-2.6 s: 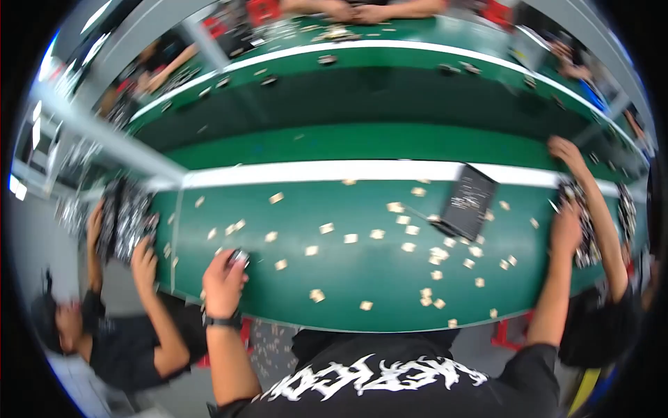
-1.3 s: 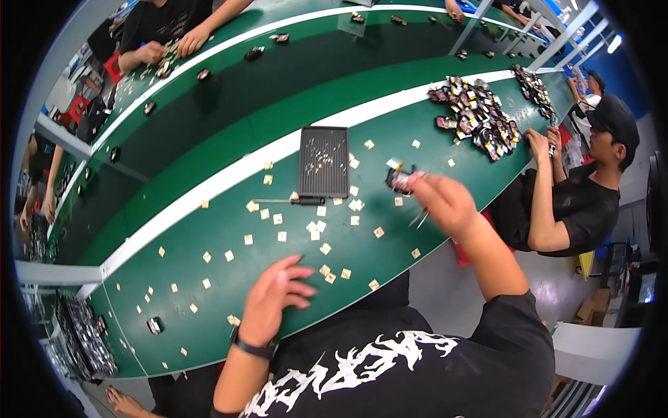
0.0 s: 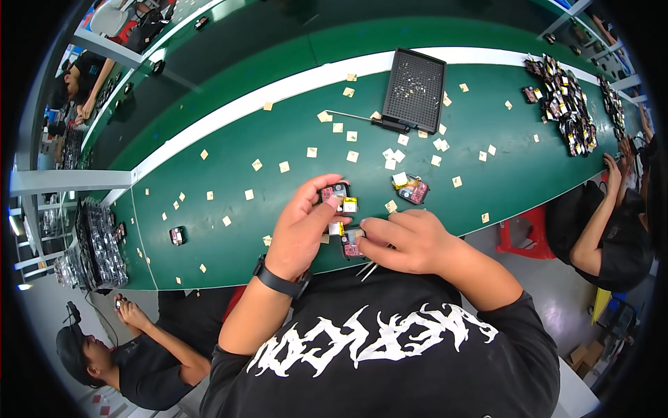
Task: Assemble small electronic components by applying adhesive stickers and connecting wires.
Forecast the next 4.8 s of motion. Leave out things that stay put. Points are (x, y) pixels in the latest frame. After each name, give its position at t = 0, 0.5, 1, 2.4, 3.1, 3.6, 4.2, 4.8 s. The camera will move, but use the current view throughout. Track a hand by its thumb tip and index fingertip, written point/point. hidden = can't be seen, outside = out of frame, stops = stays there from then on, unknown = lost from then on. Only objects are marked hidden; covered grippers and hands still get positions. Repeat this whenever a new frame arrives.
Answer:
small black electronic module with battery: (336, 195) (294, 178) (304, 169) (289, 169) (282, 168) (290, 167) stops
small black electronic module with battery: (353, 242) (364, 234) stops
metal tweezers: (368, 269) (380, 255) (378, 191) hidden (338, 184) (353, 169) (352, 161) (351, 152)
left hand: (334, 196)/(342, 177) (300, 182)/(296, 157) (314, 177)/(320, 158) (306, 170)/(317, 156) (310, 167)/(310, 159) (315, 168)/(312, 160) (318, 172)/(318, 157) (314, 172)/(318, 160)
right hand: (377, 246)/(370, 241) (389, 241)/(377, 231) (364, 194)/(372, 192) (331, 186)/(347, 182) (329, 186)/(322, 167) (330, 173)/(335, 164) (330, 173)/(335, 162) (321, 164)/(334, 156)

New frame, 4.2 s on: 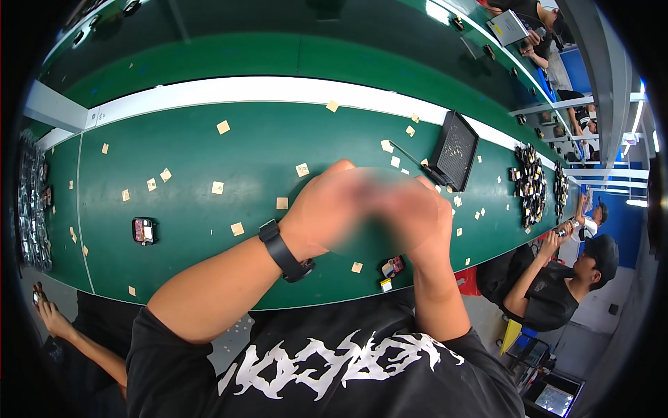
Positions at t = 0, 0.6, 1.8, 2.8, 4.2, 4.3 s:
small black electronic module with battery: (367, 193) (373, 198) (425, 250) (125, 196) stops
small black electronic module with battery: hidden hidden (436, 230) (432, 245) (378, 230) (380, 230)
metal tweezers: (406, 199) (410, 192) (446, 242) (438, 257) (403, 260) (401, 262)
left hand: (366, 198)/(372, 184) (366, 199)/(370, 186) (383, 262)/(415, 230) (330, 230)/(325, 181) (366, 240)/(377, 213) (370, 240)/(377, 216)
right hand: (376, 202)/(383, 193) (375, 193)/(387, 188) (426, 237)/(443, 219) (407, 259)/(436, 231) (393, 256)/(405, 253) (386, 257)/(400, 254)

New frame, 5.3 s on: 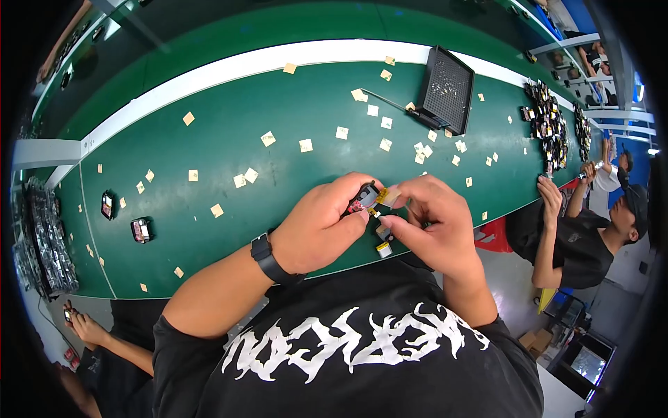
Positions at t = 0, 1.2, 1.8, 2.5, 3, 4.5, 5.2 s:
small black electronic module with battery: (363, 200) (366, 202) (370, 206) (366, 199) (358, 188) (357, 186) (365, 191)
metal tweezers: (420, 220) (415, 211) (415, 212) hidden hidden (378, 214) (375, 221)
square beige sticker backing: (391, 196) (399, 194) (400, 189) (403, 161) (374, 216) hidden hidden
left hand: (363, 214)/(375, 192) (371, 212)/(377, 195) (367, 220)/(380, 194) (370, 214)/(385, 186) (362, 201)/(379, 173) (344, 210)/(371, 170) (342, 215)/(377, 180)
right hand: (389, 221)/(394, 192) (385, 209)/(385, 205) (380, 211)/(383, 209) (379, 198)/(398, 196) (380, 221)/(373, 184) (403, 211)/(398, 201) (407, 216)/(405, 217)

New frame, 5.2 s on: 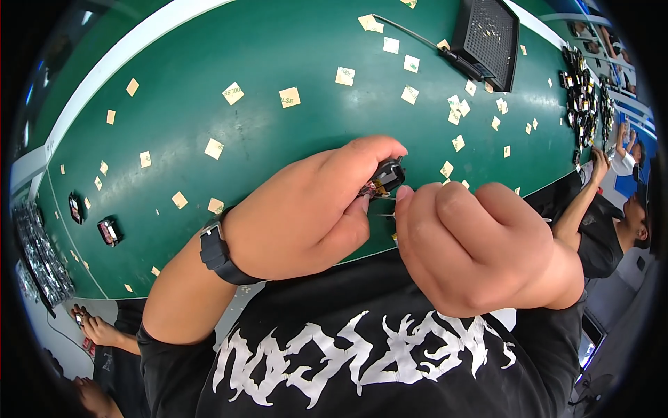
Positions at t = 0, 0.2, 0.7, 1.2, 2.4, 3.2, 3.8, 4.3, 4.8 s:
small black electronic module with battery: (383, 179) (375, 177) (355, 163) (183, 188) (92, 248) stops
small black electronic module with battery: (404, 217) (404, 217) (404, 217) (415, 210) (422, 203) (399, 183) (398, 184) (397, 181) (395, 188)
metal tweezers: (391, 208) (395, 206) (430, 223) (417, 216) (474, 218) (435, 232) (435, 211) (434, 191) (445, 189)
square beige sticker backing: hidden hidden hidden hidden (419, 200) (401, 179) (454, 180) (419, 195) (424, 168)
left hand: (345, 198)/(396, 148) (347, 196)/(395, 147) (359, 180)/(379, 147) (197, 181)/(179, 164) (407, 204)/(413, 161) (386, 185)/(380, 163) (380, 180)/(377, 159) (381, 181)/(376, 159) (384, 186)/(376, 170)
right hand: (437, 203)/(435, 206) (445, 211)/(440, 203) (400, 240)/(432, 185) (405, 216)/(425, 174) (458, 226)/(485, 191) (415, 208)/(428, 208) (435, 204)/(447, 183) (424, 196)/(419, 179) (420, 194)/(413, 181)

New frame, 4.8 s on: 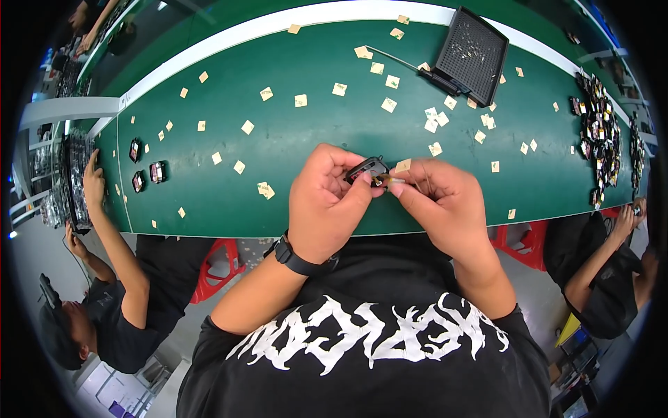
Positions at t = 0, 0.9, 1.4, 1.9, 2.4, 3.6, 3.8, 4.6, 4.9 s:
small black electronic module with battery: (367, 172) (344, 179) (331, 176) (325, 173) (319, 176) (313, 172) (316, 173) (346, 196) (340, 289)
metal tweezers: (422, 188) (416, 180) (409, 173) (433, 191) (416, 194) hidden hidden (407, 154) hidden
square beige sticker backing: (403, 166) (399, 161) (393, 156) (423, 171) (397, 177) (397, 175) (404, 154) (392, 128) (419, 234)
left hand: (366, 175)/(360, 161) (368, 175)/(367, 164) (364, 178)/(365, 163) (361, 173)/(363, 162) (361, 176)/(364, 161) (361, 178)/(362, 162) (363, 183)/(363, 164) (359, 174)/(361, 158) (362, 204)/(360, 178)
right hand: (397, 188)/(393, 177) (388, 179)/(391, 169) (384, 179)/(383, 169) (398, 186)/(402, 177) (394, 186)/(393, 168) (387, 176)/(385, 165) (383, 174)/(387, 166) (376, 169)/(386, 166) (401, 222)/(394, 190)

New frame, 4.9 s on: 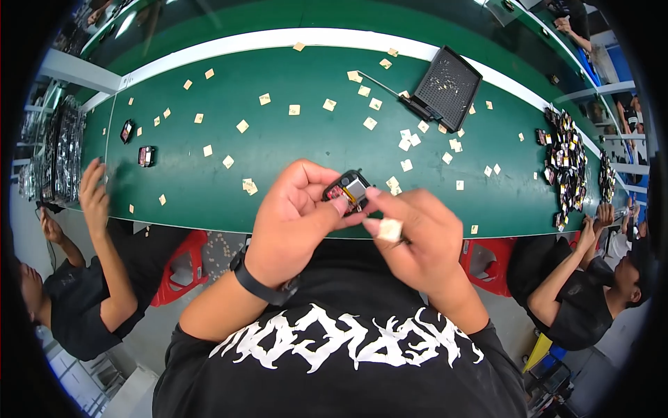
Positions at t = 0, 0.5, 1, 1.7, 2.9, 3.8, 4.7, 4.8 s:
small black electronic module with battery: (348, 193) (349, 225) (355, 217) (377, 206) (125, 175) (136, 165) stops
small black electronic module with battery: hidden hidden hidden hidden (528, 199) (493, 196) (395, 189) (395, 189)
metal tweezers: hidden hidden hidden (409, 238) hidden hidden (441, 230) (438, 227)
square beige sticker backing: (389, 230) (381, 241) (399, 269) (416, 243) hidden hidden hidden hidden
left hand: (340, 202)/(339, 179) (338, 228)/(336, 203) (329, 230)/(333, 204) (348, 237)/(359, 200) (120, 178)/(116, 176) (354, 208)/(364, 181) (386, 196)/(399, 165) (386, 196)/(400, 165)
right hand: (373, 221)/(370, 188) (367, 244)/(359, 206) (368, 251)/(366, 216) (382, 244)/(388, 197) (530, 207)/(534, 187) (490, 224)/(494, 213) (425, 219)/(444, 245) (423, 220)/(443, 244)

